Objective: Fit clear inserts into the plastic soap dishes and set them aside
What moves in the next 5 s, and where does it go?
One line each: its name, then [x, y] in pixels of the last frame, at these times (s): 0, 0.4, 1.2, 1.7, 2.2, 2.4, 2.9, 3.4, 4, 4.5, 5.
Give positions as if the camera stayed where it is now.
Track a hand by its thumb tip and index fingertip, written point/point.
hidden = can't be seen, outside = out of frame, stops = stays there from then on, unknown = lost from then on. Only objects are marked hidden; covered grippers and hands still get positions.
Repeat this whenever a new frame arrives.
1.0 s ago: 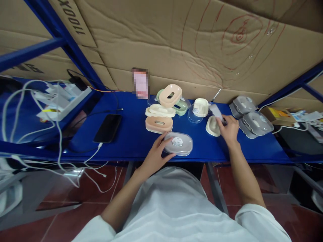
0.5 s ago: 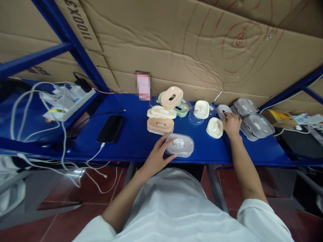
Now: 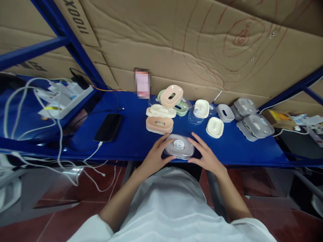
gray soap dish with clear lid: [179, 147] [198, 142] [241, 141] stops
gray slotted insert: [225, 113] [225, 113] [225, 113] [224, 111] [187, 136] [180, 143] [178, 142] [177, 144] [178, 145] [177, 145] [216, 128]
cream soap dish base: [215, 127] [215, 127] [208, 135] [181, 147] [180, 149] [180, 152] [179, 151] hidden hidden hidden hidden
clear plastic lid: [196, 117] [196, 117] [196, 117] [196, 117] [196, 117] [196, 117] [196, 117] [194, 121] [178, 141] [177, 143] [216, 127]
left hand: [174, 155]/[174, 139] [173, 154]/[174, 138] [173, 153]/[177, 143] [176, 157]/[178, 152] [174, 155]/[177, 140] [173, 154]/[179, 146] [174, 154]/[176, 148] [173, 153]/[174, 149] [173, 153]/[172, 135] [173, 153]/[174, 138] [172, 152]/[174, 140]
right hand: [187, 159]/[186, 139] [199, 155]/[203, 140] [206, 144]/[205, 141] [221, 116]/[225, 110] [199, 147]/[197, 138] [189, 158]/[183, 151] [187, 153]/[182, 148] [199, 132]/[192, 125] [193, 147]/[189, 136] [184, 157]/[183, 145] [213, 134]/[220, 128]

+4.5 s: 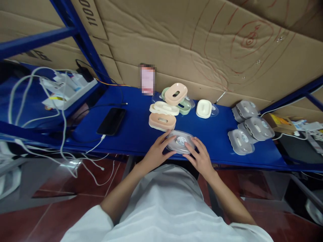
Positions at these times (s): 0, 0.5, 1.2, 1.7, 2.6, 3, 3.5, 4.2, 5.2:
gray slotted insert: [180, 143] [218, 128] [230, 114] stops
clear plastic lid: [180, 141] [218, 127] [230, 113] stops
cream soap dish base: [204, 108] [204, 108] [195, 124] [184, 146] [184, 151] [186, 150] [183, 153] hidden hidden
peach slotted insert: [162, 121] [162, 121] [162, 121] [162, 121] [185, 140] [185, 141] [183, 143] [182, 145] [214, 114]
clear plastic lid: [214, 110] [214, 110] [214, 110] [214, 110] [214, 110] [214, 110] [204, 118] [183, 142] [215, 112]
left hand: [175, 151]/[176, 136] [174, 149]/[177, 138] [174, 149]/[178, 139] [176, 152]/[178, 149] [176, 152]/[180, 142] [176, 151]/[181, 144] [175, 152]/[178, 148] [175, 152]/[177, 138] [172, 146]/[175, 138]
right hand: [185, 155]/[185, 143] [214, 134]/[222, 129] [195, 132]/[198, 134] [170, 132]/[165, 124] [191, 156]/[186, 146] [199, 141]/[195, 131] [201, 124]/[207, 116] [187, 158]/[184, 145] [186, 131]/[181, 119]

